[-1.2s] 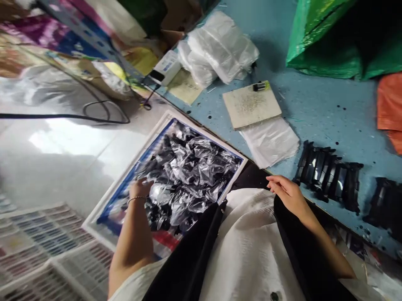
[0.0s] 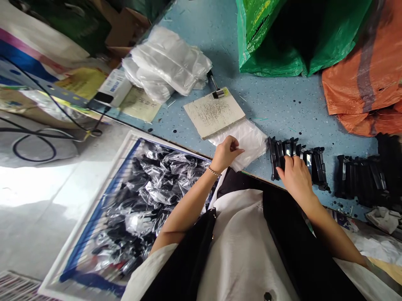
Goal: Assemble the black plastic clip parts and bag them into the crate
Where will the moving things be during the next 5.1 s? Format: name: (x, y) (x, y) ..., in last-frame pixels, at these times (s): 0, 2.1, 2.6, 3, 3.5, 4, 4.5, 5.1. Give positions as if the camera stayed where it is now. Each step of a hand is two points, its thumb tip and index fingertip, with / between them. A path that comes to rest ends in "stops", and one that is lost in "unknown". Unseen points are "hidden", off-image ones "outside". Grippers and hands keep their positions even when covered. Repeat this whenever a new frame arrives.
black plastic clip: (276, 157) (213, 175) hidden hidden hidden hidden hidden hidden
black plastic clip: (291, 149) (291, 149) (291, 149) (291, 149) (283, 159) (263, 161) (265, 160) (247, 154)
small clear plastic bag: (244, 142) (204, 167) hidden hidden hidden hidden hidden hidden
small clear plastic bag: hidden (239, 142) (239, 142) (239, 142) (242, 140) (243, 141) (240, 141) (245, 150)
left hand: (241, 151)/(238, 146) (209, 189)/(215, 180) unknown
right hand: (280, 167)/(284, 158) (249, 173)/(246, 168) (251, 170)/(250, 167) (269, 170)/(266, 167) (287, 149)/(276, 150) (266, 172)/(265, 175) (260, 167)/(256, 174) unknown

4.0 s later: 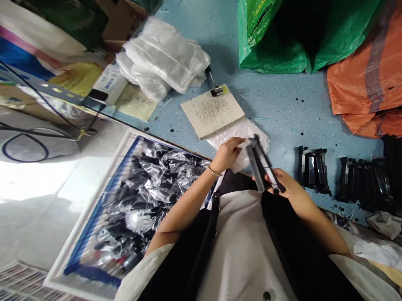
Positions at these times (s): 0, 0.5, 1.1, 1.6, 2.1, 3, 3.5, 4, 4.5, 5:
black plastic clip: (263, 165) (264, 163) (245, 159) hidden hidden hidden hidden hidden hidden hidden
black plastic clip: (305, 167) (305, 167) (305, 167) (305, 167) (303, 168) (275, 164) (259, 167) (263, 155) (251, 148) hidden
small clear plastic bag: (242, 142) (238, 144) (242, 154) (168, 244) hidden hidden hidden hidden hidden hidden
left hand: (237, 148)/(244, 142) (233, 166)/(241, 150) (240, 191)/(256, 177) (198, 218)/(186, 228) (215, 184)/(210, 191) (244, 149)/(245, 150) (236, 145)/(242, 143) (230, 142)/(234, 140) (255, 180)/(268, 166) unknown
right hand: (265, 175)/(265, 179) (259, 170)/(255, 177) unknown

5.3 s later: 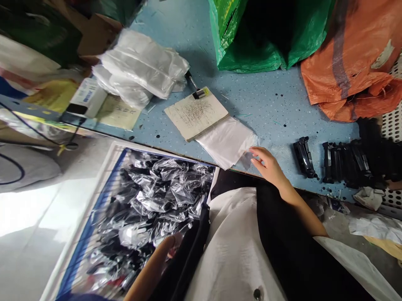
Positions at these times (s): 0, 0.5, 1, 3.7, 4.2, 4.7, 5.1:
green woven sack: (269, 33) (269, 33) (269, 33) outside outside outside outside
black plastic clip: (305, 157) (289, 150) (270, 146) hidden hidden hidden hidden
right hand: (254, 160)/(248, 151) (289, 165)/(284, 156) (264, 154)/(260, 154) (302, 51)/(324, 33) outside/(317, 1) (313, 29)/(308, 36) (304, 91)/(301, 80)

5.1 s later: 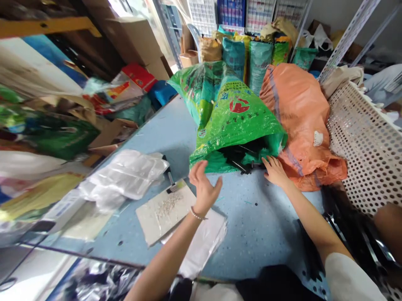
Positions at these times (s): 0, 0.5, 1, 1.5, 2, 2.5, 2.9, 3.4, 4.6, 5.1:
black plastic clip: hidden (238, 242) (217, 294) (242, 262) (233, 299) stops
black plastic clip: hidden (238, 168) (238, 168) (240, 171) (228, 212) (228, 237) (232, 242) (256, 264) stops
black plastic clip: hidden hidden hidden hidden hidden hidden hidden (245, 168) (216, 241) (246, 255)
left hand: (219, 177)/(204, 161) (249, 219)/(248, 212) (238, 231)/(238, 224) (251, 236)/(247, 226) (229, 208)/(234, 196) (237, 222)/(237, 219) (236, 228)/(232, 216) (235, 222)/(232, 207) (224, 223)/(222, 218) (230, 238)/(227, 220)
right hand: (266, 170)/(262, 161) (258, 221)/(255, 216) (240, 250)/(244, 249) (244, 179)/(244, 176) (252, 211)/(245, 221) (242, 219)/(243, 226) (237, 206)/(237, 208) (254, 174)/(251, 180) (226, 230)/(230, 232) (250, 151)/(248, 149)

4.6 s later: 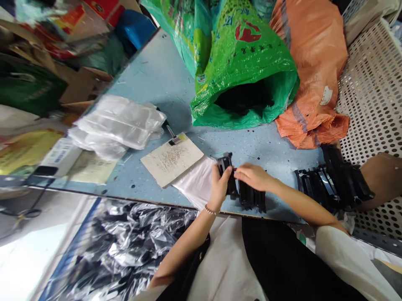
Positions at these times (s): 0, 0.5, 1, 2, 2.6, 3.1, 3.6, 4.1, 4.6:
black plastic clip: (228, 174) (251, 185) stops
black plastic clip: hidden hidden (247, 160) (238, 170) (243, 185) (240, 184) stops
black plastic clip: hidden hidden hidden hidden hidden (254, 137) (246, 180) (230, 186) (234, 191)
left hand: (232, 167)/(228, 165) (236, 181)/(233, 167) (241, 153)/(245, 151) (237, 158)/(239, 158) (239, 179)/(239, 166) (241, 163)/(243, 151) (249, 176)/(246, 162) (228, 175)/(231, 171) (220, 186)/(224, 178)
right hand: (234, 172)/(236, 176) (255, 104)/(253, 103) (263, 178)/(259, 171) (242, 190)/(246, 191) (254, 105)/(260, 98) (259, 151)/(255, 157) (253, 169)/(256, 170) (236, 211)/(242, 209) (238, 215)/(240, 199)

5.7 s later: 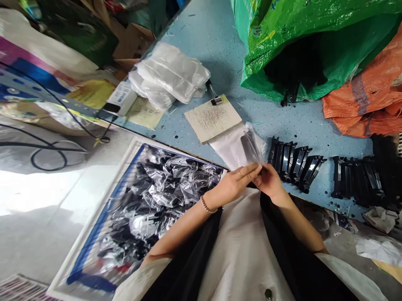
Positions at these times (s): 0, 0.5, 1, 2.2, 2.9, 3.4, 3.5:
black plastic clip: (287, 161) (287, 161) (287, 161) (287, 161) (287, 161) (274, 157) (277, 149)
black plastic clip: (275, 156) (275, 156) (273, 159) (257, 170) hidden hidden hidden
right hand: (259, 163)/(253, 167) (277, 164)/(279, 157) (277, 171)/(281, 160) (259, 180)/(253, 183) (283, 163)/(275, 155) (286, 154)/(280, 149) (283, 156)/(280, 152)

